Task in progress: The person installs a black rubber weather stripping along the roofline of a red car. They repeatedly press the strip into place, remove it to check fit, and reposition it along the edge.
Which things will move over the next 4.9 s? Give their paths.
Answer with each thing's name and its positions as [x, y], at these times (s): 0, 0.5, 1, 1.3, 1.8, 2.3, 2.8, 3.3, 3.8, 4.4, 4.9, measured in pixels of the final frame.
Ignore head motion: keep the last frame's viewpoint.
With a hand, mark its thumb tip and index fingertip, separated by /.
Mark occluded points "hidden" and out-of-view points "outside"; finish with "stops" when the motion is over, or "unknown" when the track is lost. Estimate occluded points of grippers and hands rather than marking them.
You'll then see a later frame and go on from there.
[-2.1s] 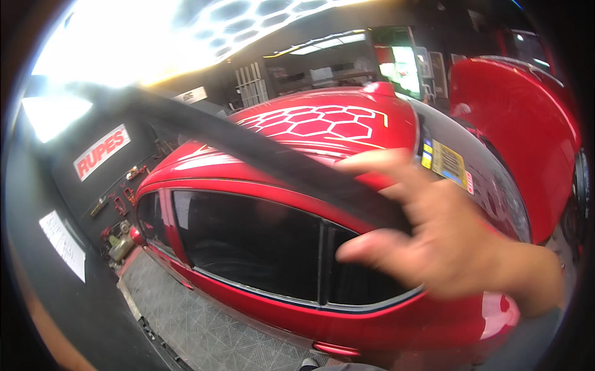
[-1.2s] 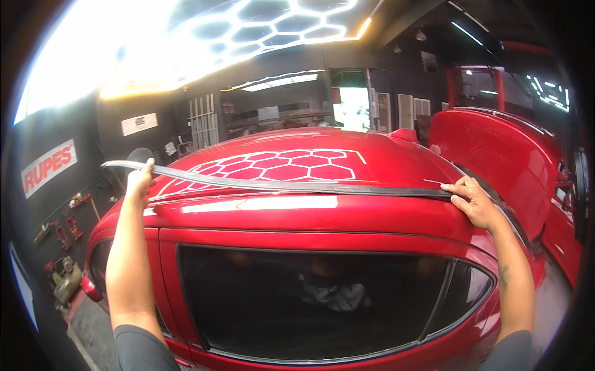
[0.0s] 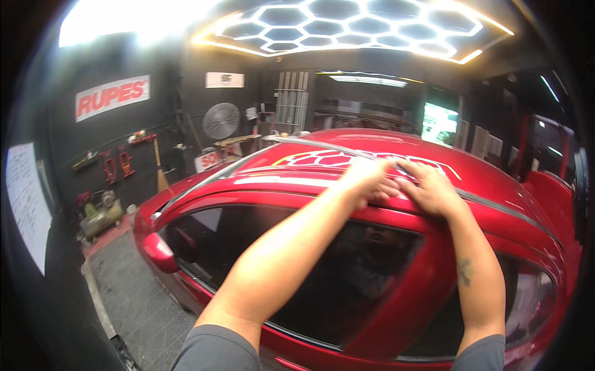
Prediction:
long black rubber weather strip: [409, 174] [372, 177] [320, 161] [303, 140] [285, 138] [272, 139] [274, 143] [285, 151] stops
left hand: [389, 156]/[391, 174] [260, 157]/[262, 150] [267, 172]/[276, 161] [247, 175]/[255, 168] [249, 167]/[257, 159] [240, 178]/[246, 172] [237, 176]/[245, 166] [244, 171]/[249, 165] [245, 167]/[251, 165] [246, 165]/[251, 164] [244, 174]/[248, 169]
right hand: [400, 182]/[400, 161] [402, 188]/[396, 180] [343, 167]/[336, 160] [293, 170]/[290, 165] [273, 173]/[268, 169] [263, 175]/[266, 164] [258, 175]/[255, 170] [255, 170]/[260, 165] [259, 167]/[263, 164] [259, 164]/[262, 160] [258, 171]/[261, 170]

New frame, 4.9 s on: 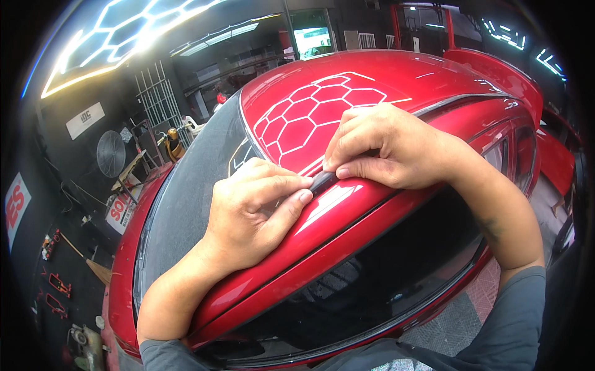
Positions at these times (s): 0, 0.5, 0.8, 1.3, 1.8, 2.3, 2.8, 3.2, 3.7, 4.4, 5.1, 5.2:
long black rubber weather strip: [428, 109] [416, 100] [409, 101] [402, 109] [408, 102] [442, 89] [445, 89] [464, 90] [401, 117] [384, 130] [372, 142] [372, 140]
left hand: [302, 196]/[306, 182] [305, 218]/[311, 189] [320, 232]/[316, 196] [282, 195]/[287, 172] [298, 213]/[302, 195] [323, 198]/[321, 150] [324, 201]/[322, 147] [328, 200]/[323, 142] [329, 189]/[322, 144] [311, 207]/[295, 146] [312, 197]/[312, 152] [315, 202]/[314, 152]
right hand: [342, 173]/[335, 168] [364, 219]/[341, 167] [360, 233]/[342, 171] [348, 200]/[331, 176] [339, 190]/[332, 179] [338, 168]/[339, 138] [334, 184]/[315, 141] [332, 185]/[307, 136] [404, 130]/[402, 107] [370, 153]/[384, 123] [347, 186]/[381, 142] [346, 186]/[383, 144]

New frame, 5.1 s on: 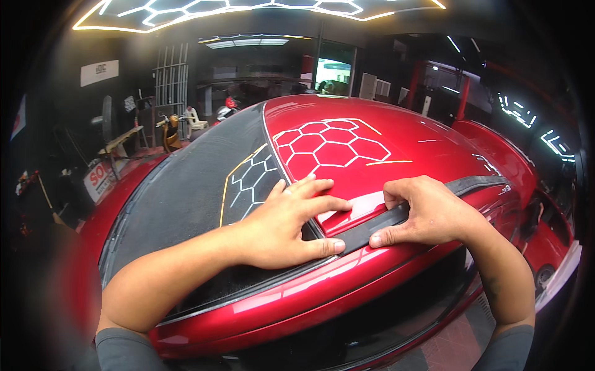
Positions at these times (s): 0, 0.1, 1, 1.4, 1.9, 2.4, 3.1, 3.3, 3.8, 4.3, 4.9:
long black rubber weather strip: [398, 215] [398, 214] [455, 187] [455, 185] [455, 183] [452, 188] [442, 194] [443, 197] [415, 212] [455, 200] [375, 226]
left hand: [336, 249]/[342, 207] [339, 254]/[344, 208] [334, 258]/[339, 221] [331, 251]/[339, 224] [328, 244]/[337, 224] [333, 252]/[335, 224] [327, 257]/[341, 238] [332, 257]/[345, 228] [336, 253]/[348, 227] [333, 258]/[345, 241] [324, 249]/[341, 231]
right hand: [371, 247]/[401, 214] [370, 248]/[402, 217] [370, 248]/[395, 219] [377, 250]/[389, 216] [379, 243]/[393, 214] [380, 231]/[376, 214] [380, 243]/[359, 234] [380, 245]/[362, 230] [420, 191]/[411, 176] [382, 262]/[382, 221] [386, 227]/[382, 215]

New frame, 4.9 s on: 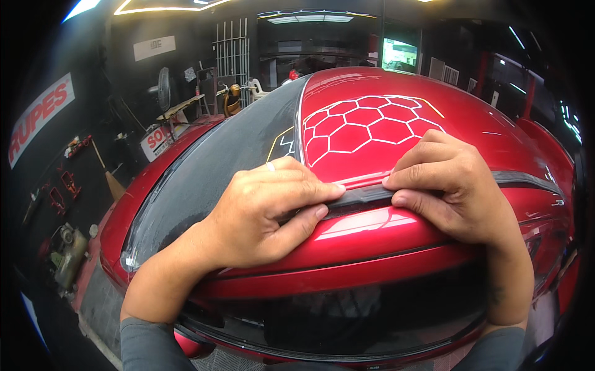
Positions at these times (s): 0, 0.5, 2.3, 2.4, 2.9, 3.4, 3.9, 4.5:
long black rubber weather strip: [381, 193] [385, 193] [390, 185] [391, 185] [391, 195] [388, 203] [390, 195] [387, 203]
left hand: [313, 210]/[336, 191] [314, 201]/[337, 186] [327, 172]/[338, 160] [327, 174]/[338, 161] [330, 209]/[339, 197] [324, 218]/[336, 207] [323, 206]/[332, 194] [325, 217]/[335, 208]
right hand: [398, 198]/[394, 181] [404, 189]/[396, 179] [404, 186]/[395, 168] [403, 189]/[395, 169] [407, 195]/[389, 181] [408, 205]/[397, 192] [407, 192]/[398, 186] [408, 198]/[401, 193]

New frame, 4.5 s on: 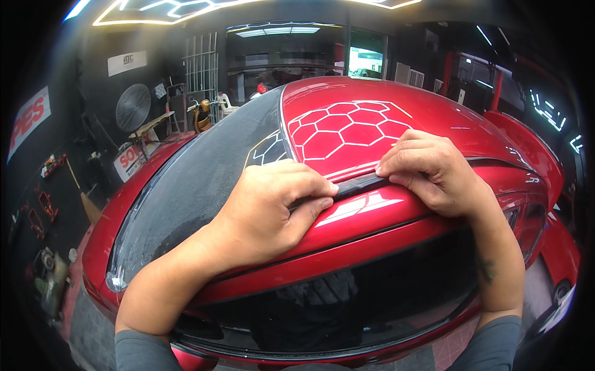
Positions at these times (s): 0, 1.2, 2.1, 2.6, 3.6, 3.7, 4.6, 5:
long black rubber weather strip: [376, 181] [413, 153] [371, 163] [370, 165] [415, 161] [415, 161] [417, 152] [416, 153]
left hand: [321, 200]/[329, 190] [323, 196]/[340, 134] [331, 196]/[322, 152] [333, 198]/[340, 140] [339, 178]/[341, 174] [338, 177]/[340, 175] [329, 147]/[332, 158] [326, 151]/[329, 169]
right hand: [393, 176]/[386, 172] [444, 149]/[426, 142] [344, 189]/[333, 152] [346, 192]/[330, 153] [424, 161]/[423, 156] [426, 160]/[422, 155] [426, 149]/[421, 142] [426, 150]/[420, 142]

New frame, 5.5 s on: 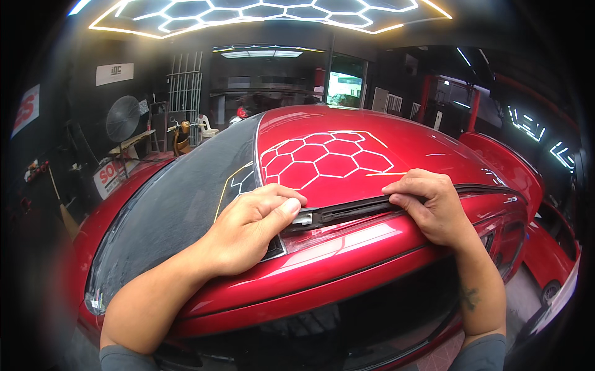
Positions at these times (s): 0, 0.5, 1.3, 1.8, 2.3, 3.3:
long black rubber weather strip: [383, 204] [385, 203] [480, 197] [494, 317] [529, 350] hidden
left hand: [295, 204]/[304, 215] [289, 190]/[305, 210] [329, 225]/[375, 200] outside outside outside
right hand: [394, 198]/[388, 190] [394, 197]/[389, 189] [507, 212]/[493, 206] [569, 222]/[562, 219] unknown

